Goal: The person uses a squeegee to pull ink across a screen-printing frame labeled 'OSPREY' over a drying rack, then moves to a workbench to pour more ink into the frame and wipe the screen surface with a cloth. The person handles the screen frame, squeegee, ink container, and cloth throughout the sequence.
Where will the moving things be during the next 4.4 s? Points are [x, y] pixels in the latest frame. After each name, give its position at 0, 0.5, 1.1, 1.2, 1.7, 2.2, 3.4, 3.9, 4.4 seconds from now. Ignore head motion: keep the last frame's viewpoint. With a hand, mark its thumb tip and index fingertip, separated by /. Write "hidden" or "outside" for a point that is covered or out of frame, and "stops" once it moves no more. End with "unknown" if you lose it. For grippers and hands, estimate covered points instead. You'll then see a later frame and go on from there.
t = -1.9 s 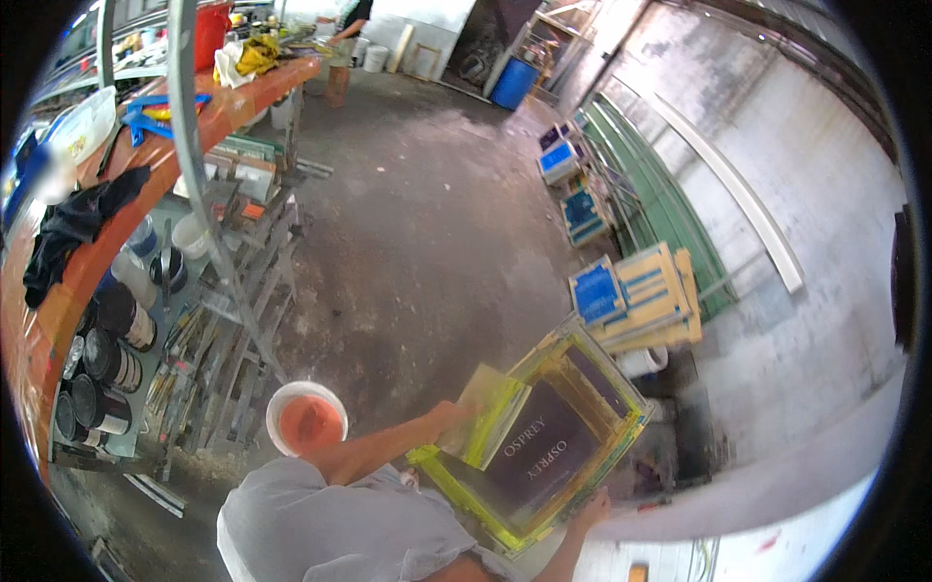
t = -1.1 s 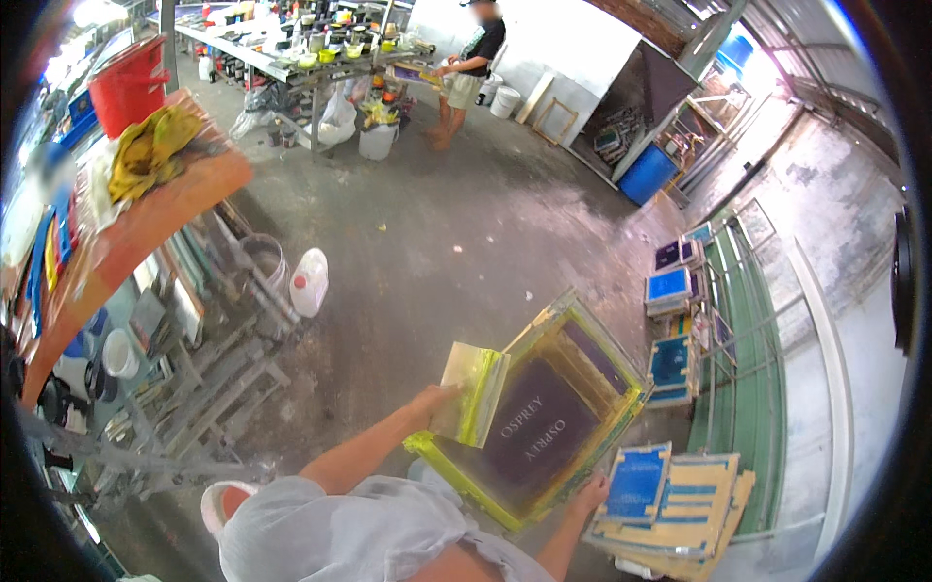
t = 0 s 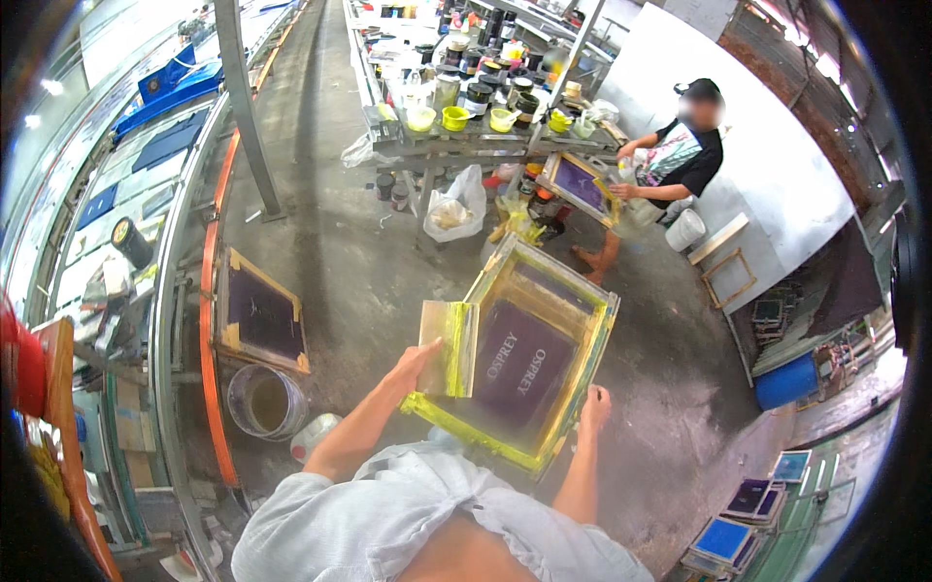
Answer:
yellow-edged OSPREY screen-printing frame: [514, 358] [481, 244] [461, 227] stops
wooden squeegee with yellow ink stains: [449, 348] [429, 237] [427, 211] [442, 213] [482, 220] [515, 229] [462, 180] [435, 211] [435, 247]
clear cup of pale yellow ink with white spatula: [502, 119] [502, 119] [502, 119] [502, 119] [502, 119] [502, 117] [359, 245] [375, 235] [375, 243]
left hand: [438, 341]/[444, 349] [423, 230]/[427, 241] [425, 212]/[417, 211] [433, 221]/[425, 214] [497, 173]/[492, 167] [504, 137]/[485, 130] [371, 273]/[344, 268] [390, 268]/[359, 261] [388, 276]/[361, 268]
right hand: [592, 385]/[593, 385] [550, 251]/[550, 256] [518, 248]/[515, 254] [519, 240]/[521, 244] [489, 224]/[488, 228] [521, 233]/[519, 235] [478, 183]/[472, 180] [443, 210]/[438, 211] [440, 252]/[433, 246]

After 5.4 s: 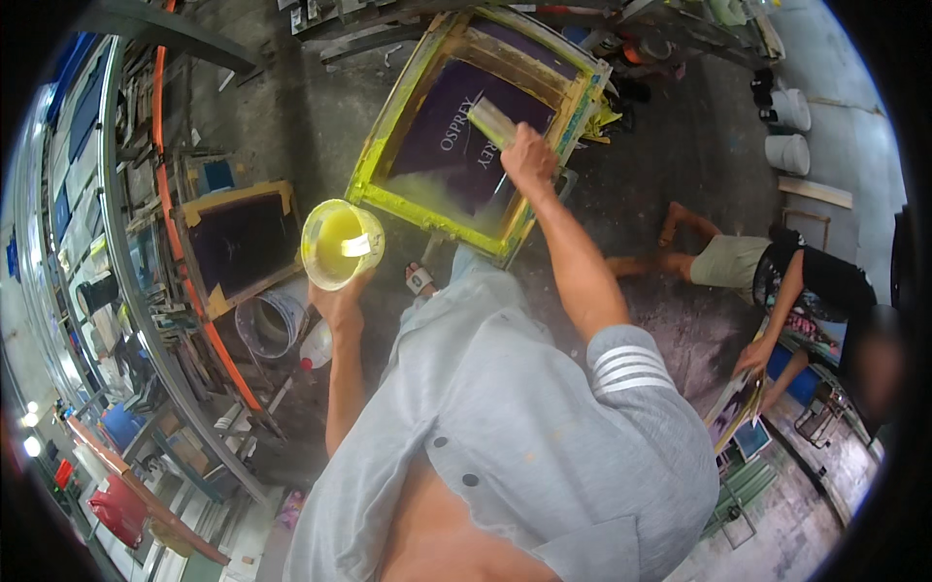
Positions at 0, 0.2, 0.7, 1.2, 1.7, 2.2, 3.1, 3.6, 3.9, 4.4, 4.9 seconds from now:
wooden squeegee with yellow ink stains: [499, 129] [478, 175] [460, 192] [467, 96] [445, 168] [440, 171] [501, 167] [506, 166] [478, 155] [483, 161] [454, 166]
clear cup of pale yellow ink with white spatula: [342, 243] [342, 256] [333, 260] [336, 241] [330, 264] [342, 271] [400, 208] [405, 199] [416, 224] [360, 234] [341, 245]
left hand: [366, 270]/[334, 244] [366, 280]/[333, 251] [359, 283]/[328, 255] [366, 268]/[329, 244] [365, 280]/[327, 260] [376, 283]/[342, 266] [415, 228]/[399, 176] [436, 220]/[405, 162] [435, 231]/[406, 179] [376, 244]/[347, 213] [363, 262]/[329, 235]
right hand: [515, 138]/[523, 132] [490, 187]/[494, 182] [481, 203]/[476, 190] [488, 103]/[489, 99] [449, 168]/[462, 156] [437, 168]/[440, 162] [501, 171]/[500, 153] [508, 185]/[516, 157] [488, 162]/[488, 145] [491, 163]/[496, 150] [459, 165]/[466, 148]

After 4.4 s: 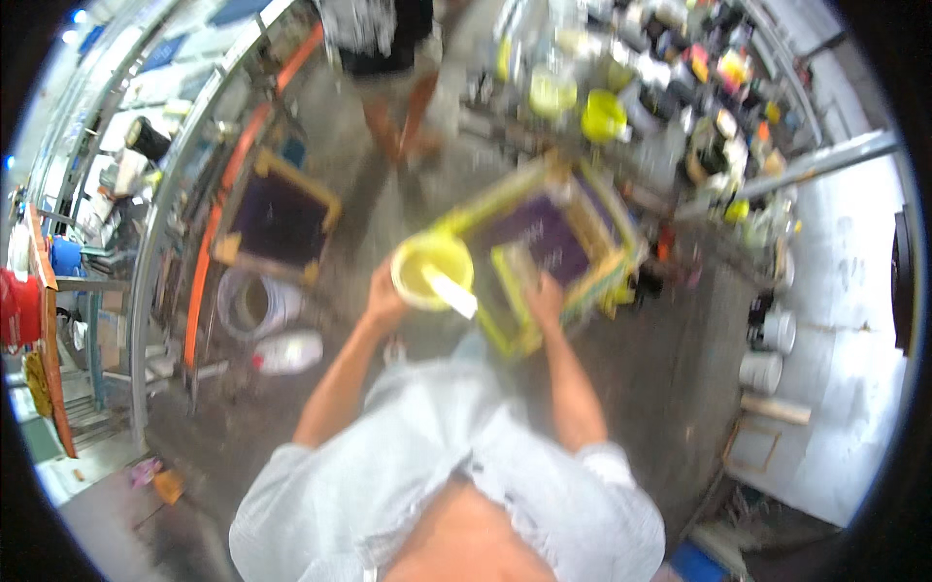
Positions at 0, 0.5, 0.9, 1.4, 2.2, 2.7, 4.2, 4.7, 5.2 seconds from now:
wooden squeegee with yellow ink stains: [520, 282] [495, 275] [477, 275] [516, 271] [561, 288] [514, 278] [570, 282] [588, 295] [555, 275]
clear cup of pale yellow ink with white spatula: [433, 271] [404, 275] [397, 282] [418, 281] [488, 269] [453, 276] [457, 286] [501, 273] [492, 275]
left hand: [428, 290]/[418, 255] [407, 298]/[390, 263] [403, 299]/[384, 268] [420, 307]/[406, 266] [480, 301]/[481, 246] [449, 297]/[439, 254] [445, 313]/[447, 265] [491, 304]/[497, 250] [485, 300]/[481, 247]
right hand: [525, 286]/[533, 279] [501, 276]/[510, 267] [481, 268]/[487, 263] [522, 283]/[519, 262] [558, 296]/[567, 287] [518, 289]/[523, 273] [568, 291]/[577, 270] [587, 306]/[601, 298] [550, 280]/[557, 269]

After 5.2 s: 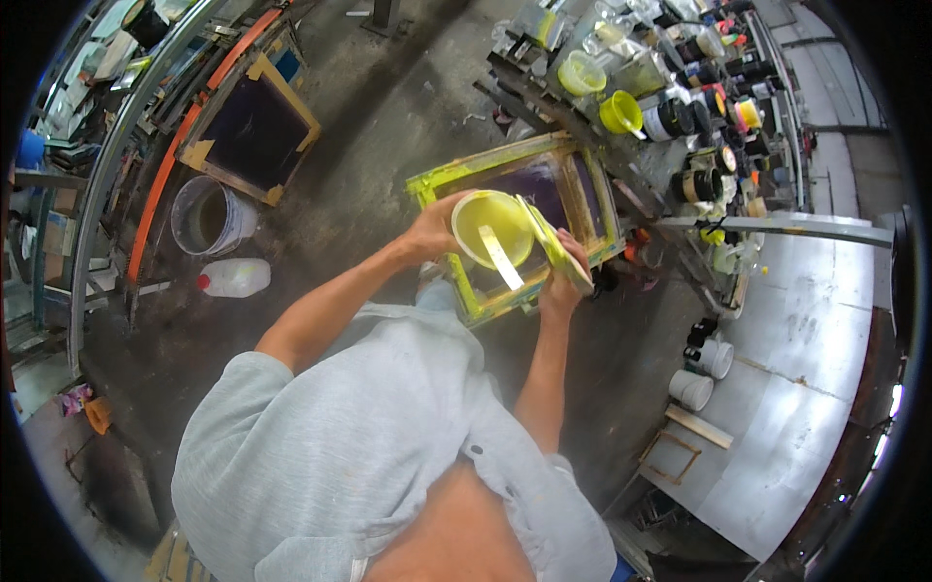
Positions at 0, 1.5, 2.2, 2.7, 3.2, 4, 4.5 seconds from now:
wooden squeegee with yellow ink stains: [555, 246] [519, 224] [591, 274] [555, 248] [487, 242] [497, 230] [568, 271]
clear cup of pale yellow ink with white spatula: [492, 230] [400, 215] [497, 228] [488, 238] [404, 203] [395, 209] [454, 224]
left hand: [480, 253]/[486, 198] [396, 240]/[390, 197] [479, 257]/[498, 202] [478, 261]/[485, 202] [400, 225]/[393, 182] [392, 235]/[386, 192] [438, 250]/[451, 202]
right hand: [548, 250]/[558, 241] [531, 235]/[530, 211] [588, 287]/[598, 275] [543, 246]/[549, 232] [493, 241]/[504, 237] [512, 230]/[507, 214] [570, 283]/[579, 266]

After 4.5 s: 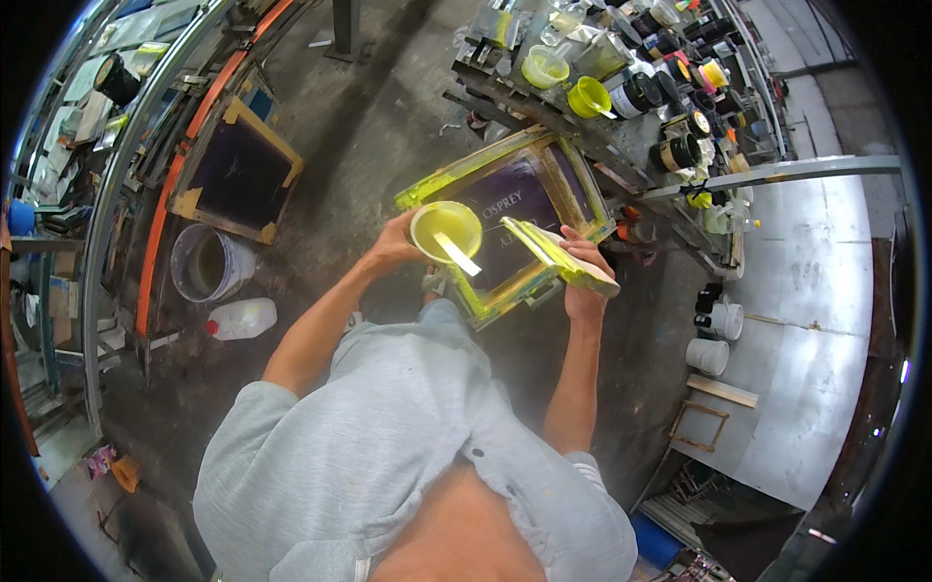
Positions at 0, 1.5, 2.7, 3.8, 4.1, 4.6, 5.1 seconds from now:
wooden squeegee with yellow ink stains: [561, 256] [465, 273] [580, 264] [466, 225] [444, 230] [528, 223] [555, 257]
clear cup of pale yellow ink with white spatula: [446, 233] [406, 225] [496, 230] [388, 211] [384, 215] [416, 229] [474, 236]
left hand: [435, 259]/[439, 212] [409, 247]/[393, 210] [483, 260]/[491, 205] [393, 230]/[374, 197] [391, 238]/[370, 203] [412, 257]/[406, 214] [464, 260]/[469, 207]
right hand: [565, 267]/[570, 250] [472, 262]/[478, 254] [575, 276]/[586, 271] [466, 217]/[478, 213] [443, 222]/[451, 216] [535, 235]/[534, 213] [556, 267]/[556, 256]

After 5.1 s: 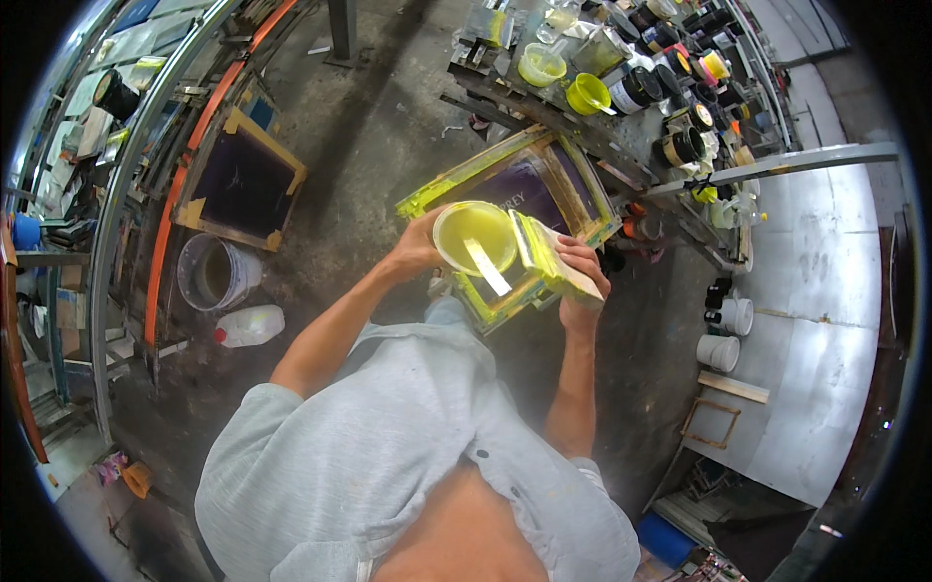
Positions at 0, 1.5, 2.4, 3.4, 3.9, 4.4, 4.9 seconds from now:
wooden squeegee with yellow ink stains: [556, 258] [476, 272] [576, 278] [473, 238] [470, 233] [569, 272] [545, 254]
clear cup of pale yellow ink with white spatula: [475, 239] [403, 225] [490, 249] [371, 212] [379, 217] [455, 241] [482, 249]
left hand: [465, 263]/[468, 209] [406, 243]/[393, 210] [474, 275]/[484, 226] [376, 229]/[363, 198] [388, 236]/[375, 206] [443, 268]/[445, 221] [470, 273]/[473, 221]
right hand: [558, 267]/[558, 256] [479, 265]/[477, 255] [578, 282]/[575, 273] [473, 231]/[485, 221] [472, 221]/[474, 212] [576, 280]/[577, 266] [539, 264]/[546, 245]

